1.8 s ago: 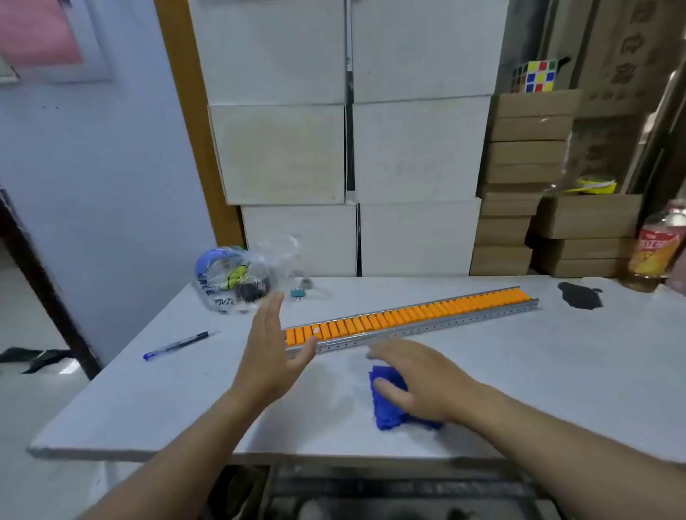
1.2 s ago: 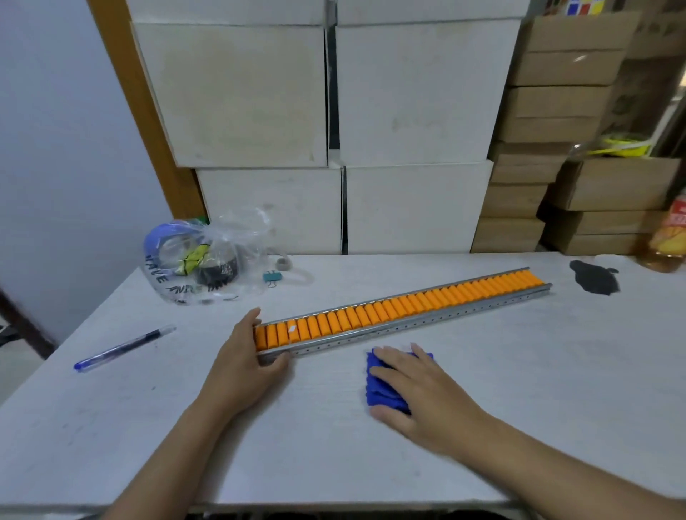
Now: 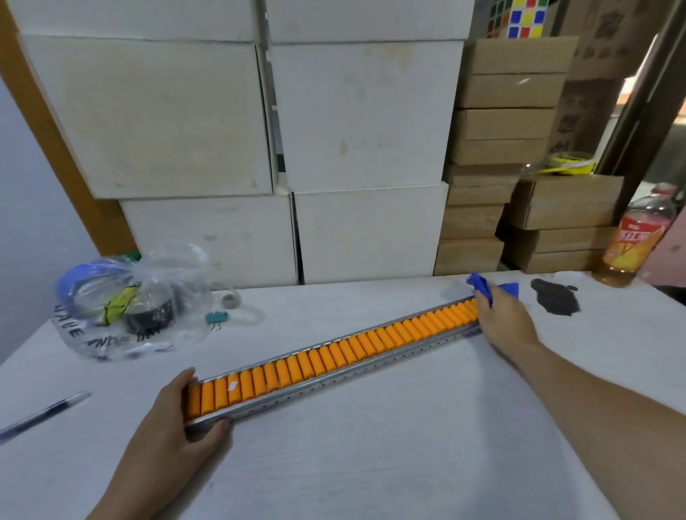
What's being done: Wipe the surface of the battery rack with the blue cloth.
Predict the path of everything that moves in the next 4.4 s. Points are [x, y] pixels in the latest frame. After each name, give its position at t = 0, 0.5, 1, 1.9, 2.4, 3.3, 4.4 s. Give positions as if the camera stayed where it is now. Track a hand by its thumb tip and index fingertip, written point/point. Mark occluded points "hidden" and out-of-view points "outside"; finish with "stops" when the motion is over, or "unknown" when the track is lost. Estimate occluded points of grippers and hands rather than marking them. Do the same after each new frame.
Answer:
blue cloth: [491, 289] [439, 309] [285, 360] [235, 386] [362, 330] [452, 305] [178, 399]
left hand: [229, 426]/[197, 367] [221, 428]/[186, 373] [215, 430]/[190, 381] [127, 431]/[108, 398] [218, 424]/[176, 368] [213, 429]/[180, 378] [213, 429]/[180, 383]
right hand: [480, 291]/[488, 285] [430, 320]/[438, 321] [265, 381]/[278, 358] [257, 361]/[242, 361] [377, 315]/[367, 314] [437, 312]/[446, 316] [194, 386]/[191, 425]

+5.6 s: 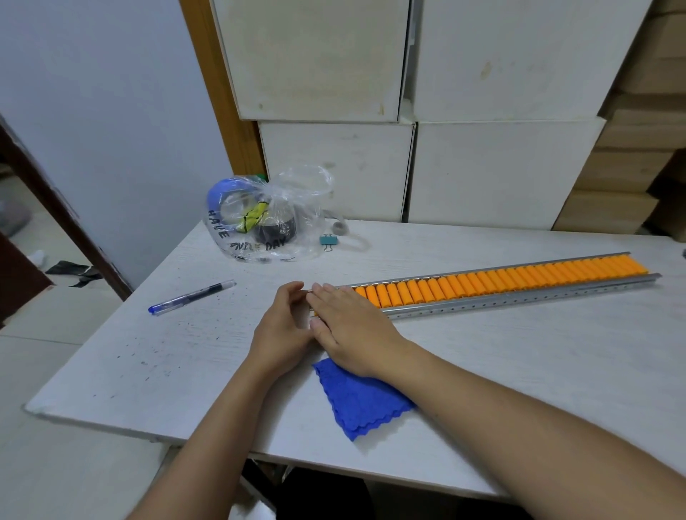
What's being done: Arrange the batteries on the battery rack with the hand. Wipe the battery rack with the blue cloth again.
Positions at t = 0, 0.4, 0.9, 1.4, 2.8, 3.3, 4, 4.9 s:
blue cloth: [361, 398] [361, 398] [361, 398] [361, 398] [359, 291] [314, 296] [570, 255] [300, 302]
left hand: [327, 329]/[306, 285] [332, 327]/[306, 286] [334, 328]/[307, 283] [333, 329]/[307, 283] [335, 328]/[307, 287] [326, 327]/[309, 289] [330, 327]/[305, 285] [323, 318]/[289, 275]
right hand: [312, 317]/[308, 286] [322, 317]/[320, 284] [411, 303]/[405, 275] [539, 282]/[536, 262] [376, 279]/[362, 286] [326, 320]/[316, 290] [568, 265]/[571, 281] [308, 327]/[306, 295]

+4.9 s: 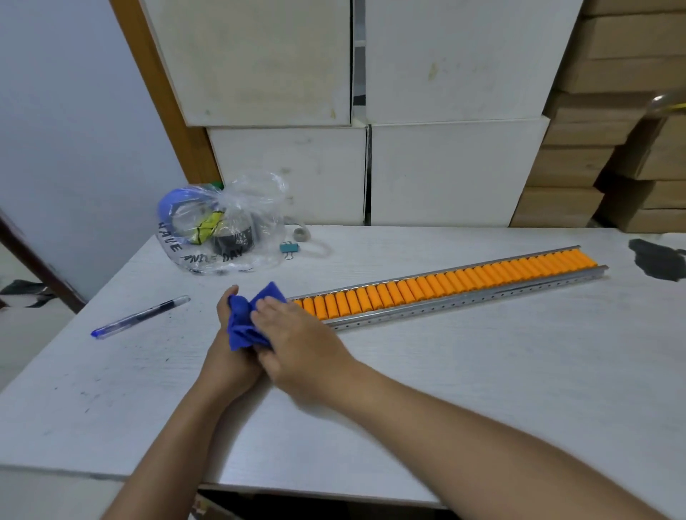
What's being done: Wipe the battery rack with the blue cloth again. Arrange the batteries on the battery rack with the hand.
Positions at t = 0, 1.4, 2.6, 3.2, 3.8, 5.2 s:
blue cloth: [253, 316] [448, 286] [380, 416] stops
left hand: [279, 331]/[242, 288] [288, 340]/[255, 290] [290, 338]/[253, 294] [287, 341]/[256, 294] [292, 348]/[269, 297] [291, 372]/[276, 322]
right hand: [262, 342]/[260, 308] [456, 308]/[451, 294] [283, 331]/[285, 298] [495, 279]/[499, 261] [433, 280]/[432, 252] [311, 355]/[323, 321]

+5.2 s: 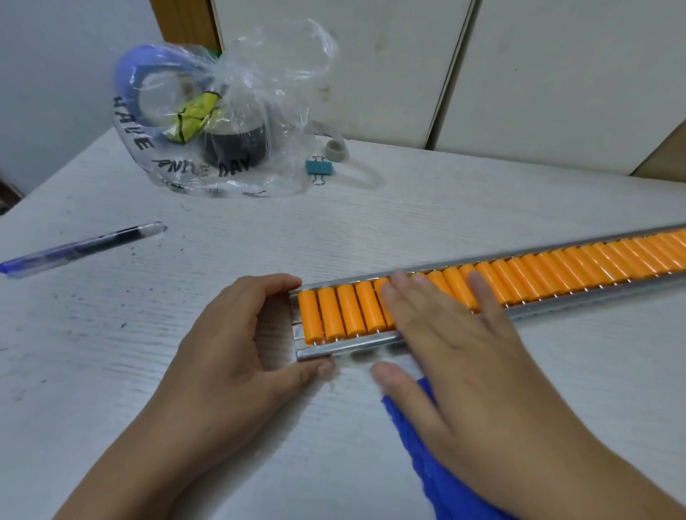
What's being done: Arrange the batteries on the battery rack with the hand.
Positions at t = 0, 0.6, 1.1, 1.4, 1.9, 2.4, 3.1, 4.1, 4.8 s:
left hand: [337, 377]/[308, 283] [332, 378]/[309, 282] [444, 343]/[406, 249] [458, 346]/[419, 243] [442, 342]/[414, 267] [438, 340]/[417, 265] [378, 374]/[358, 291] [595, 329]/[575, 236] [594, 328]/[575, 231]
right hand: [372, 353]/[382, 288] [433, 338]/[447, 259] [440, 337]/[434, 252] [486, 321]/[472, 257] [551, 298]/[534, 224] [590, 294]/[572, 244] [546, 332]/[536, 272] outside [685, 297]/[651, 247]

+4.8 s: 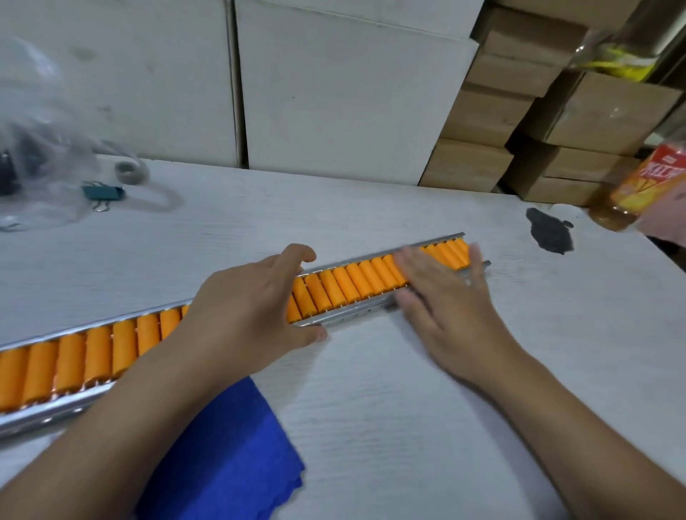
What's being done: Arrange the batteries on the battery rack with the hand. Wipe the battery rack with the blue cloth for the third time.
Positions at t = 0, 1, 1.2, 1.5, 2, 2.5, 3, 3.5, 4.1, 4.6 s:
blue cloth: [223, 456] [223, 456] [223, 456] [223, 456] [202, 468] [201, 476] [201, 476] [201, 476] [185, 456] outside
left hand: [335, 326]/[319, 243] [328, 309]/[320, 238] [338, 306]/[324, 235] [118, 390]/[100, 279] [81, 388]/[17, 286] [12, 402]/outside [54, 387]/outside [58, 391]/outside [57, 393]/outside [20, 384]/outside
right hand: [400, 289]/[392, 248] [405, 300]/[412, 254] [375, 322]/[373, 264] outside/[192, 415] outside/[136, 461] outside [312, 296]/[320, 254] [486, 214]/[505, 229] outside/[164, 454] outside

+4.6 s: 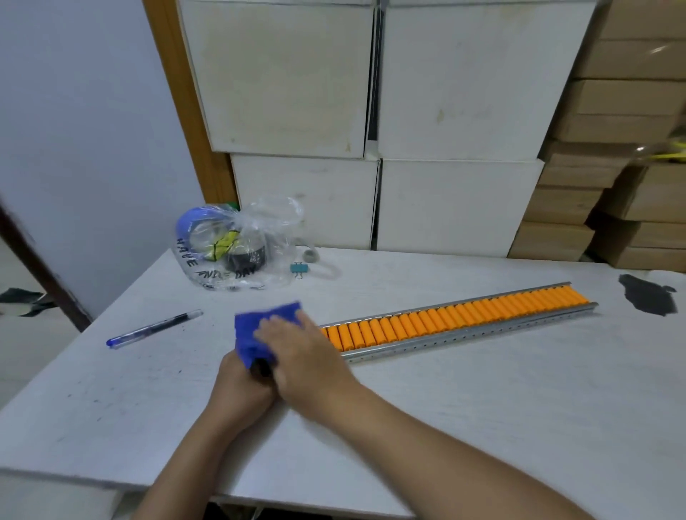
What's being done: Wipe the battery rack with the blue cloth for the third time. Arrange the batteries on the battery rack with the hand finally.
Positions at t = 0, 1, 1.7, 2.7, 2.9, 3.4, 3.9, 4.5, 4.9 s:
blue cloth: [265, 333] [533, 286] [404, 281] [427, 308] [503, 291] [571, 273] [414, 408] [428, 395] [428, 395]
left hand: [284, 367]/[279, 322] [299, 378]/[271, 318] [300, 376]/[273, 316] [296, 379]/[283, 326] [296, 378]/[283, 327] [295, 379]/[283, 328] [297, 380]/[284, 327] [290, 375]/[273, 323] [295, 380]/[272, 326]
right hand: [283, 350]/[267, 327] [547, 307]/[545, 303] [418, 277]/[403, 273] [433, 334]/[426, 309] [508, 311]/[506, 297] [565, 286]/[567, 280] [410, 419]/[402, 359] [278, 362]/[279, 328] [393, 341]/[382, 308]

